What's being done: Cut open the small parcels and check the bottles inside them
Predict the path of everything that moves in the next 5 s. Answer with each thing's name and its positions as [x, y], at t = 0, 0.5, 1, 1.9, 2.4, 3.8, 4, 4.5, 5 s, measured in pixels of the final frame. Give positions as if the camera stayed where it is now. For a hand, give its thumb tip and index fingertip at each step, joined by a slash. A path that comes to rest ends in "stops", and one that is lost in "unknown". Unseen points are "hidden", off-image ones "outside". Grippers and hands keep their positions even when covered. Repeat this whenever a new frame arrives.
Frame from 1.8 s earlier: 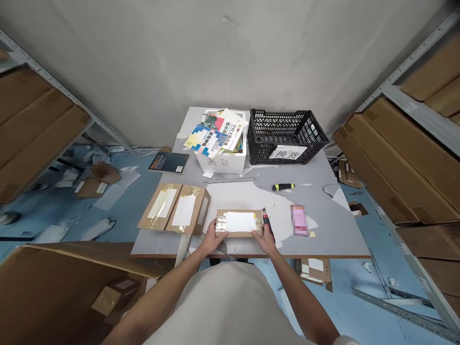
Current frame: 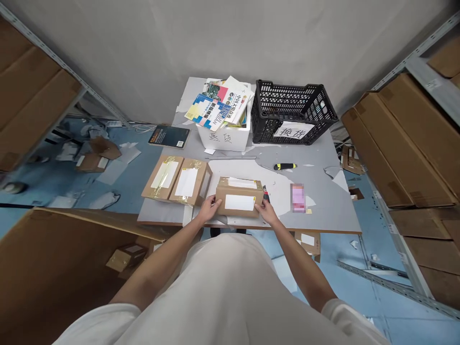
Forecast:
left hand: [221, 200]/[220, 196] [224, 196]/[222, 197] [219, 213]/[218, 203] [223, 191]/[221, 197] [219, 203]/[218, 195] [220, 215]/[219, 205] [224, 214]/[221, 207] [226, 198]/[221, 195] [227, 194]/[221, 191]
right hand: [255, 205]/[255, 200] [254, 197]/[254, 201] [256, 218]/[258, 203] [258, 195]/[257, 199] [260, 203]/[260, 196] [255, 218]/[257, 203] [252, 217]/[254, 204] [259, 192]/[257, 198] [268, 195]/[270, 194]

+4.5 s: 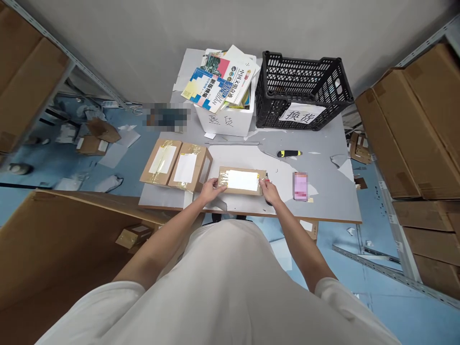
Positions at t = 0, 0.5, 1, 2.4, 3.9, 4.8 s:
red and black utility knife: [268, 190] [268, 190] [272, 177] [217, 158] [308, 175] [302, 163]
left hand: [226, 185]/[222, 182] [227, 181]/[221, 177] [231, 193]/[232, 183] [224, 190]/[234, 184] [240, 190]/[239, 166] [226, 176]/[225, 177]
right hand: [261, 180]/[258, 186] [270, 183]/[272, 182] [273, 185]/[277, 178] [271, 177]/[254, 176] [279, 201]/[274, 189] [273, 170]/[271, 168]

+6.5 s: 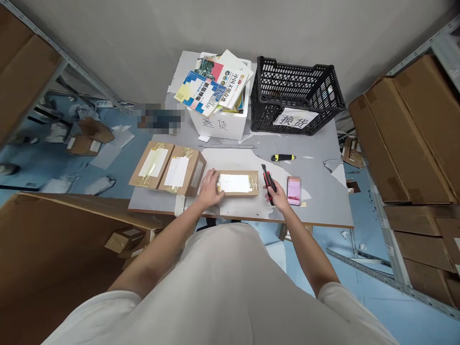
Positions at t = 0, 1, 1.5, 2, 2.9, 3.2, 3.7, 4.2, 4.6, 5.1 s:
small taped cardboard parcel: [237, 183] [238, 184] [239, 185] [238, 184] [235, 192] [234, 191] [234, 194] [234, 191] stops
red and black utility knife: [269, 183] [270, 194] [272, 205] [272, 193] [262, 193] [264, 198] [265, 197] [264, 191] [241, 190] [231, 189]
left hand: [225, 191]/[219, 172] [231, 199]/[227, 173] [231, 199]/[228, 173] [231, 201]/[222, 170] [217, 194]/[215, 187] [210, 200]/[212, 193] [214, 199]/[213, 191] [215, 195]/[212, 186] [222, 208]/[229, 198] [221, 207]/[228, 198]
right hand: [267, 185]/[269, 177] [270, 199]/[269, 185] [274, 213]/[269, 199] [270, 197]/[271, 194] [260, 194]/[260, 191] [262, 200]/[263, 197] [263, 200]/[263, 196] [261, 194]/[263, 190] [246, 199]/[242, 185] [236, 197]/[226, 185]

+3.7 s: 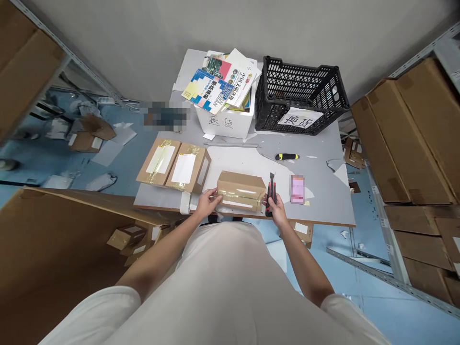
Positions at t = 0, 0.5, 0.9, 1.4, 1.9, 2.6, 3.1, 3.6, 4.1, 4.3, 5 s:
red and black utility knife: [271, 195] [270, 189] [249, 187] [238, 186] [237, 186] [277, 194] [275, 200] [274, 202] [276, 216] [280, 212] [271, 185]
left hand: [221, 196]/[219, 189] [222, 192]/[219, 184] [229, 205]/[235, 195] [228, 204]/[235, 195] [223, 201]/[234, 195] [224, 201]/[234, 195] [233, 204]/[231, 174] [232, 201]/[232, 175] [232, 200]/[231, 175] [233, 200]/[231, 174] [219, 181]/[219, 179]
right hand: [269, 197]/[269, 194] [267, 192]/[269, 188] [254, 196]/[249, 182] [243, 194]/[233, 183] [249, 192]/[233, 183] [292, 202]/[278, 192] [275, 206]/[276, 195] [276, 210]/[275, 197] [275, 221]/[271, 208] [283, 220]/[281, 207] [270, 187]/[270, 186]

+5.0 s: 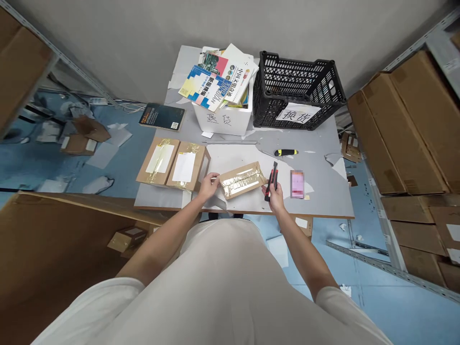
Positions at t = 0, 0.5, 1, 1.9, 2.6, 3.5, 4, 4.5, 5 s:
red and black utility knife: [272, 181] [262, 167] [260, 197] [272, 189] [271, 187] [273, 201] [282, 187] [269, 183] hidden
left hand: [220, 179]/[220, 177] [230, 199]/[225, 198] [237, 161]/[239, 156] [235, 196]/[233, 169] [237, 194]/[232, 168] [236, 195]/[232, 168] [237, 189]/[232, 168] [233, 200]/[235, 188] [229, 202]/[235, 189]
right hand: [271, 183]/[271, 182] [262, 169]/[262, 168] [260, 200]/[259, 199] [272, 195]/[273, 186] [271, 195]/[271, 185] [274, 209]/[269, 199] [284, 192]/[284, 185] [267, 194]/[271, 185] [246, 182]/[245, 168]

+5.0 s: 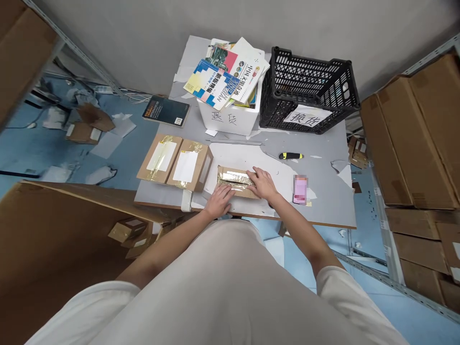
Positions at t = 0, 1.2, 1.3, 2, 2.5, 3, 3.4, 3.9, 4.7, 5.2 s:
small taped cardboard parcel: [239, 183] [239, 181] [239, 181] [240, 183] [242, 183] [241, 187] [241, 186] [240, 185] [240, 183] [236, 151]
green and white product carton with pink picture: hidden [240, 183] [240, 183] [240, 183] [240, 183] [240, 183] [239, 184] [237, 181] [235, 176] [252, 151]
left hand: [229, 205]/[236, 192] [217, 194]/[226, 171] [217, 193]/[224, 171] [222, 187]/[231, 178] [230, 190]/[233, 188] [231, 201]/[223, 176] [232, 204]/[221, 173] [232, 203]/[220, 172] [233, 201]/[222, 171] [236, 173]/[221, 145]
right hand: [248, 186]/[248, 171] [243, 197]/[243, 186] [244, 196]/[243, 192] [250, 195]/[245, 194] [258, 189]/[255, 190] [261, 192]/[258, 185] [256, 186]/[254, 185] [256, 186]/[251, 179] [246, 188]/[247, 176] [270, 175]/[270, 155]

